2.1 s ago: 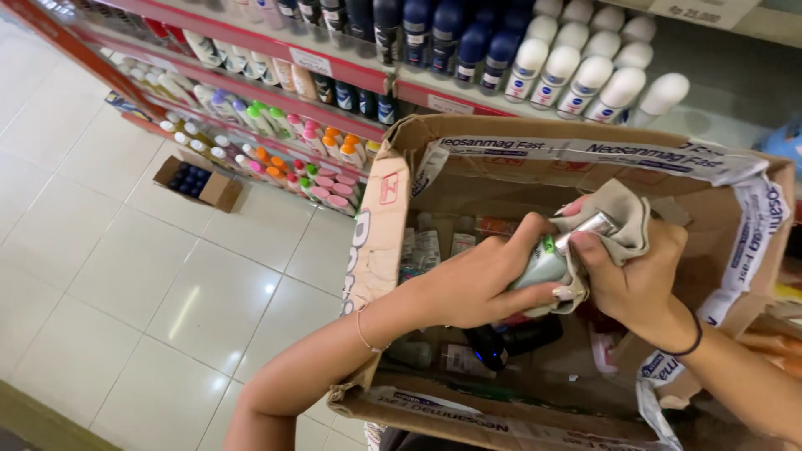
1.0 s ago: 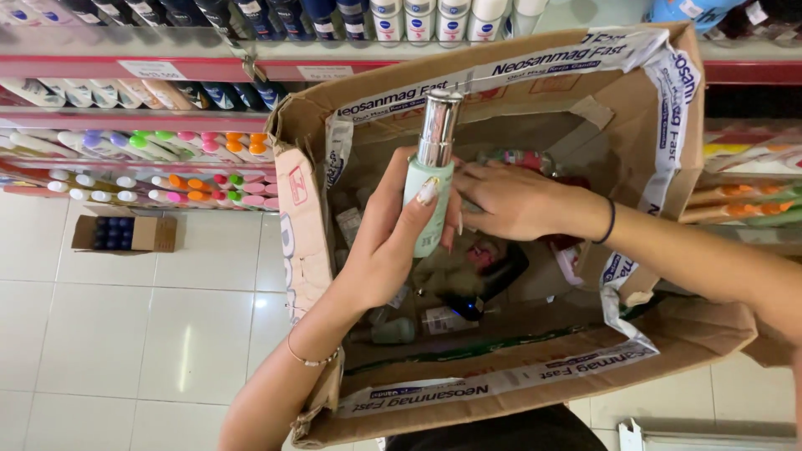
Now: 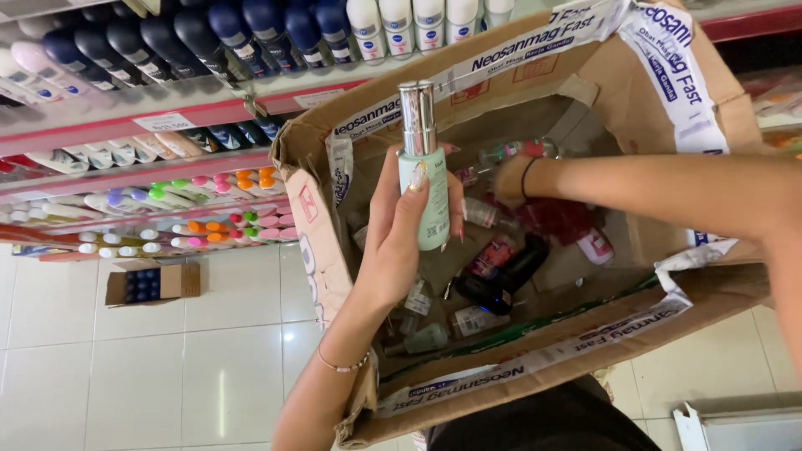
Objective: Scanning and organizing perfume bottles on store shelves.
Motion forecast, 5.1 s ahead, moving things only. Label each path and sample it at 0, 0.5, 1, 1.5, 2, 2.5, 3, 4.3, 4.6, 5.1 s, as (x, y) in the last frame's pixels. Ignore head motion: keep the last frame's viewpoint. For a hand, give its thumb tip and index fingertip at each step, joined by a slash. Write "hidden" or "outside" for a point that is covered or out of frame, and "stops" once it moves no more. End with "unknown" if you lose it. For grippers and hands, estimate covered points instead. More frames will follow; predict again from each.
mint green perfume bottle with silver cap: (422, 170) (384, 159) (416, 174) (452, 190) (495, 210) (505, 229) (511, 238) (483, 204) (452, 199) (460, 192)
red striped cloth: (558, 215) (473, 61) (387, 92) (414, 56) (475, 87) (470, 105) (471, 121) (488, 101) (478, 141) (469, 131)
left hand: (418, 175)/(444, 148) (364, 162)/(365, 139) (424, 170)/(455, 132) (428, 198)/(462, 159) (532, 246)/(463, 130) (537, 263)/(491, 162) (535, 309)/(483, 185) (494, 235)/(503, 192) (505, 237)/(456, 192) (499, 224)/(513, 190)
right hand: (519, 201)/(522, 190) (484, 156)/(487, 89) (454, 292)/(402, 229) (440, 268)/(404, 202) (459, 155)/(466, 67) (521, 90)/(481, 116) (519, 85)/(457, 122) (480, 142)/(465, 134) (483, 209)/(445, 141) (444, 205)/(440, 141)

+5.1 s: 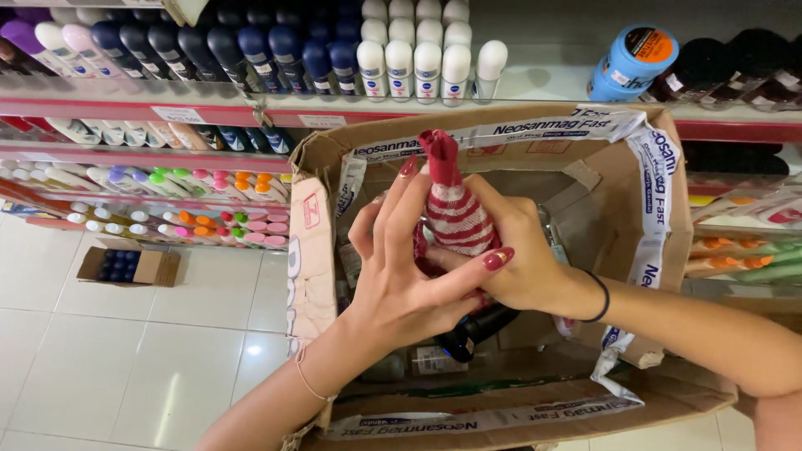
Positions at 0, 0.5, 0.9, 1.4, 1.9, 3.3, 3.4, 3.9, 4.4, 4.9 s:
mint green perfume bottle with silver cap: (448, 251) (457, 246) (457, 260) (416, 245) (431, 224) (439, 232) (441, 228) (452, 230) (456, 230) (434, 227)
red striped cloth: (455, 213) (481, 207) (496, 194) (451, 227) (467, 210) (471, 192) (475, 190) (493, 185) (500, 189) (467, 215)
left hand: (481, 286)/(495, 258) (488, 298)/(500, 249) (488, 310)/(472, 267) (453, 323)/(425, 277) (460, 289)/(460, 229) (459, 294)/(437, 219) (461, 290)/(438, 215) (479, 284)/(451, 199) (486, 285)/(447, 194) (468, 283)/(443, 201)
right hand: (433, 259)/(439, 201) (467, 233)/(458, 193) (480, 230)/(480, 220) (441, 278)/(426, 213) (453, 259)/(450, 201) (464, 227)/(460, 198) (469, 221)/(464, 198) (480, 210)/(479, 197) (483, 208)/(480, 196) (452, 255)/(450, 183)

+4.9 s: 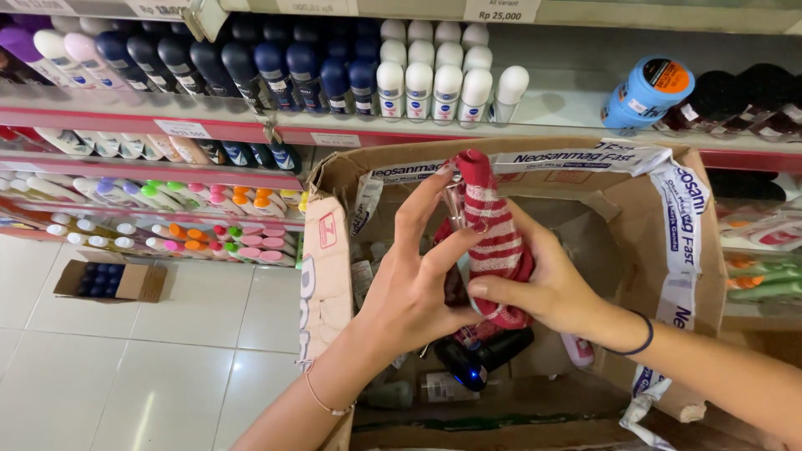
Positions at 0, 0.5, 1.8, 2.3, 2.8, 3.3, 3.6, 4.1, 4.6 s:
mint green perfume bottle with silver cap: (461, 251) (469, 254) (520, 301) (516, 294) (535, 314) (531, 341) (505, 316) (468, 292) (466, 283)
red striped cloth: (493, 238) (498, 235) (595, 249) (670, 243) (698, 255) (697, 265) (667, 249) (518, 202) (507, 217)
left hand: (495, 309)/(479, 227) (498, 318)/(487, 233) (521, 346)/(470, 214) (506, 328)/(479, 292) (538, 330)/(543, 275) (501, 360)/(502, 371) (486, 348)/(497, 333) (476, 335)/(475, 284) (471, 319)/(458, 262)
right hand: (478, 280)/(475, 205) (481, 262)/(474, 211) (525, 234)/(547, 222) (536, 243)/(600, 186) (555, 256)/(611, 200) (560, 274)/(617, 206) (557, 247)/(629, 202) (496, 221)/(520, 178) (503, 234)/(517, 194)

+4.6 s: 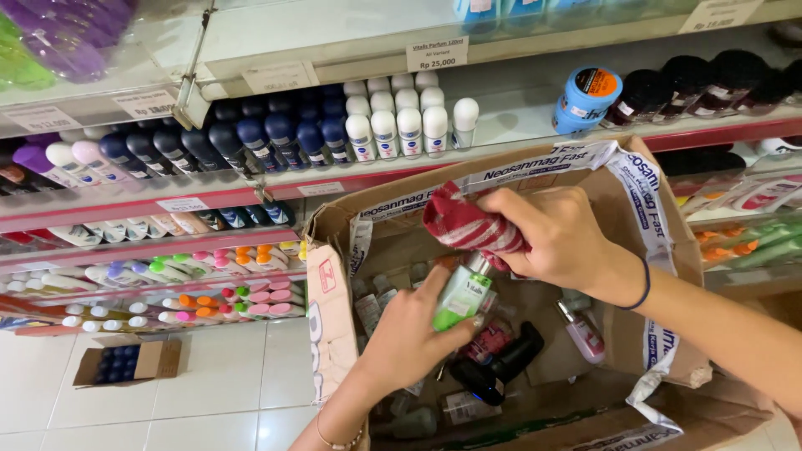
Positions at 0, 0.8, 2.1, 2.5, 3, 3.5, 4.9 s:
mint green perfume bottle with silver cap: (464, 294) (437, 246) (363, 227) (335, 224) (343, 224) (338, 229) (404, 236)
red striped cloth: (471, 227) (479, 271) stops
black handheld barcode scanner: (496, 365) (485, 374) (447, 386) (469, 348) (476, 319) (463, 318) (471, 382)
left hand: (475, 325)/(454, 278) (454, 279)/(433, 262) (366, 236)/(372, 210) (317, 234)/(342, 196) (342, 232)/(333, 202) (336, 226)/(326, 204) (386, 237)/(399, 207)
right hand: (487, 246)/(489, 210) (510, 373)/(469, 343) (492, 395)/(477, 362) (535, 378)/(498, 340) (544, 377)/(494, 339) (523, 365)/(448, 315) (504, 389)/(480, 373)

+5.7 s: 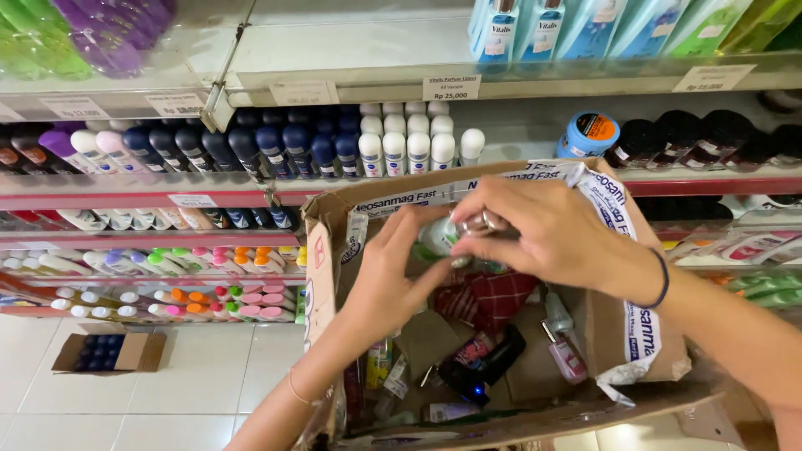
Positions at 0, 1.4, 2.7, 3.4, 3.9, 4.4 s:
mint green perfume bottle with silver cap: (454, 234) (447, 70) hidden hidden hidden hidden
left hand: (450, 261)/(439, 214) (454, 105)/(436, 46) unknown
right hand: (459, 253)/(462, 218) (452, 45)/(468, 50) unknown

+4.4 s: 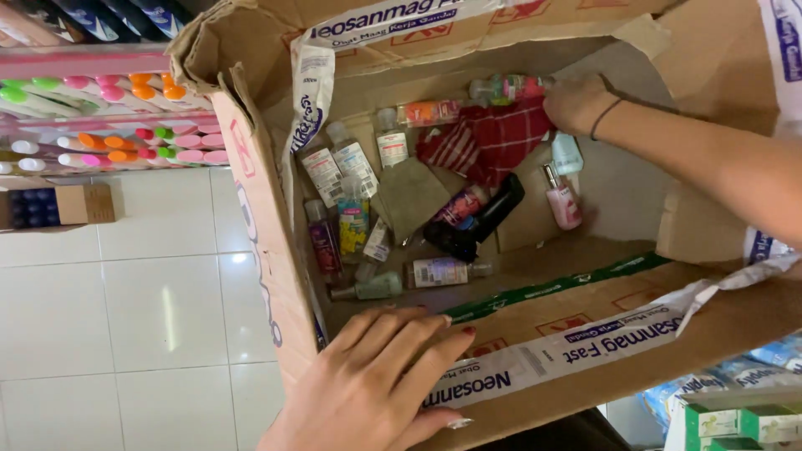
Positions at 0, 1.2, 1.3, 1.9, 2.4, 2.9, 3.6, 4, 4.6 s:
mint green perfume bottle with silver cap: (565, 149) (391, 344) (387, 342) (379, 305) (300, 285) (351, 278) (328, 259) (348, 259) (390, 235)
beige wiping cloth: (409, 197) hidden hidden (410, 207) (434, 126) (362, 189) (372, 193) (391, 292) (446, 170)
left hand: (456, 428)/(454, 333) (441, 385)/(372, 233) (428, 372)/(372, 236) (413, 349)/(399, 314) (280, 339)/(251, 251) (260, 287)/(288, 204) (335, 417)/(235, 216) (369, 396)/(274, 228) (394, 349)/(316, 203)
right hand: (564, 118)/(567, 114) (451, 320)/(412, 305) (413, 245)/(363, 165) (441, 237)/(417, 216) (542, 236)/(484, 240) (349, 334)/(254, 333) (270, 297)/(163, 235) (377, 386)/(318, 392) (405, 240)/(375, 204)

